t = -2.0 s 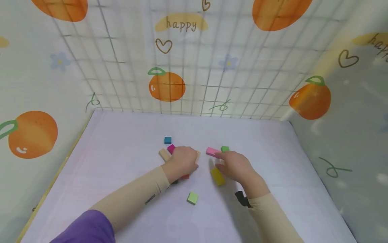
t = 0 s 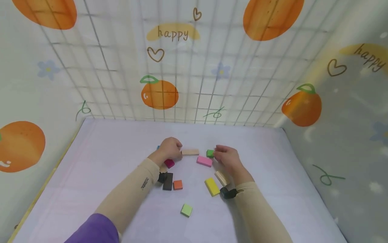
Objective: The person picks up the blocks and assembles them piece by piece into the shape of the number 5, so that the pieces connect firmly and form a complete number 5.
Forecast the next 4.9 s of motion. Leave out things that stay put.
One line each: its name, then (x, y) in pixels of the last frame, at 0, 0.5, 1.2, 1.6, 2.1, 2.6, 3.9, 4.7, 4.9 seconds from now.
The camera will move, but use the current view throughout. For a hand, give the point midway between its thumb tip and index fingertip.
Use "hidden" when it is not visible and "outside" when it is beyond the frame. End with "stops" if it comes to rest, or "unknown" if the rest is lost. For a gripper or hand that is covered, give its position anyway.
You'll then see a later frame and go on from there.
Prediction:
plain wooden block: (164, 169) (164, 169) (164, 169) (164, 169) hidden hidden hidden (161, 169) (155, 163)
left hand: (194, 150) (196, 151) (197, 152) (196, 151) (198, 151) (199, 151) (196, 151) (178, 166) (183, 178)
right hand: (226, 147) (226, 146) (221, 148) (222, 148) (221, 148) (220, 149) (220, 150) (223, 170) (215, 172)

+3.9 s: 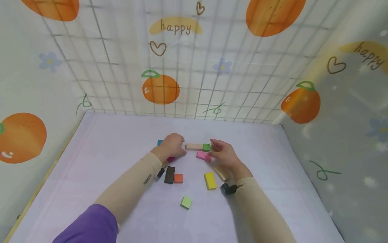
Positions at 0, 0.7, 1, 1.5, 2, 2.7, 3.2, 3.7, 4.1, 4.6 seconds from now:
pink rectangular block: (204, 156) (204, 156) (203, 155) (195, 163) (191, 164) (188, 159) (182, 154) (183, 151) stops
plain wooden block: hidden (162, 163) (157, 157) (147, 158) (138, 160) stops
dark brown rectangular block: (170, 175) (170, 175) (170, 174) (161, 170) (153, 166) stops
left hand: (197, 146) (179, 161) (184, 172) unknown
right hand: (220, 145) (222, 165) (215, 167) (206, 175) (213, 174) (221, 179) stops

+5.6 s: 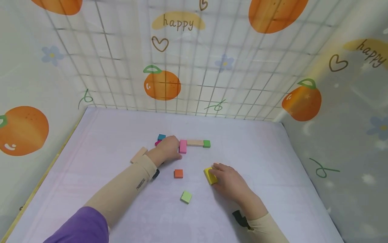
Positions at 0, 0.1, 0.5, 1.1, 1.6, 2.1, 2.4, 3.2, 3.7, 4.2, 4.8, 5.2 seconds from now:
yellow rectangular block: (210, 176) (210, 176) (210, 176) (211, 176) (194, 170) (191, 166) (187, 164) (182, 160) stops
left hand: (192, 153) (192, 152) (192, 152) (192, 152) (176, 147) (151, 152) stops
right hand: (223, 176) (223, 176) (224, 176) (223, 176) (208, 171) (205, 168) (202, 168) (198, 166) (198, 165) (198, 165) (197, 165) (211, 158)

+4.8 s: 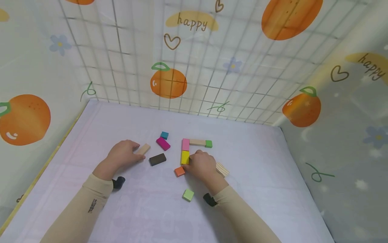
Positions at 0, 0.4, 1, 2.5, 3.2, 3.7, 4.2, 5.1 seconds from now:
plain wooden block: (143, 151) (143, 150) (144, 150) (152, 183) (199, 178) (196, 177) (198, 168) (199, 163)
left hand: (156, 150) (155, 150) (156, 152) (160, 185) (203, 183) (177, 166) (143, 151) (154, 152)
right hand: (200, 164) (214, 158) (233, 169) (221, 171) (215, 176) (208, 177) (211, 170) (212, 168)

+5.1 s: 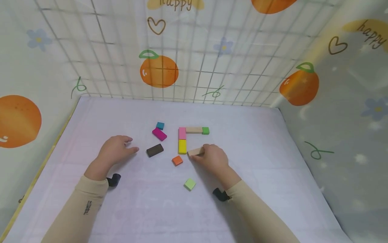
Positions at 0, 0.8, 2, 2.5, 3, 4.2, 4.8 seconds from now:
light green square block: (190, 184) (190, 184) (190, 184) (190, 184) (190, 183) (213, 152) (212, 151)
striped-grain wooden block: hidden hidden hidden (226, 154) (234, 155) hidden hidden
right hand: (209, 156) (209, 156) (216, 150) (240, 155) (200, 179) (228, 154) (226, 153)

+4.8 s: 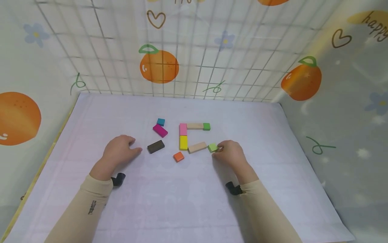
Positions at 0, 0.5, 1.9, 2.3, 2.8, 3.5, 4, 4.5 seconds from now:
striped-grain wooden block: hidden hidden hidden (234, 150) (232, 151) (232, 151) (228, 151) (219, 161)
right hand: (227, 150) (226, 150) (226, 150) (245, 146) (247, 152) (245, 153) (238, 152) (230, 161)

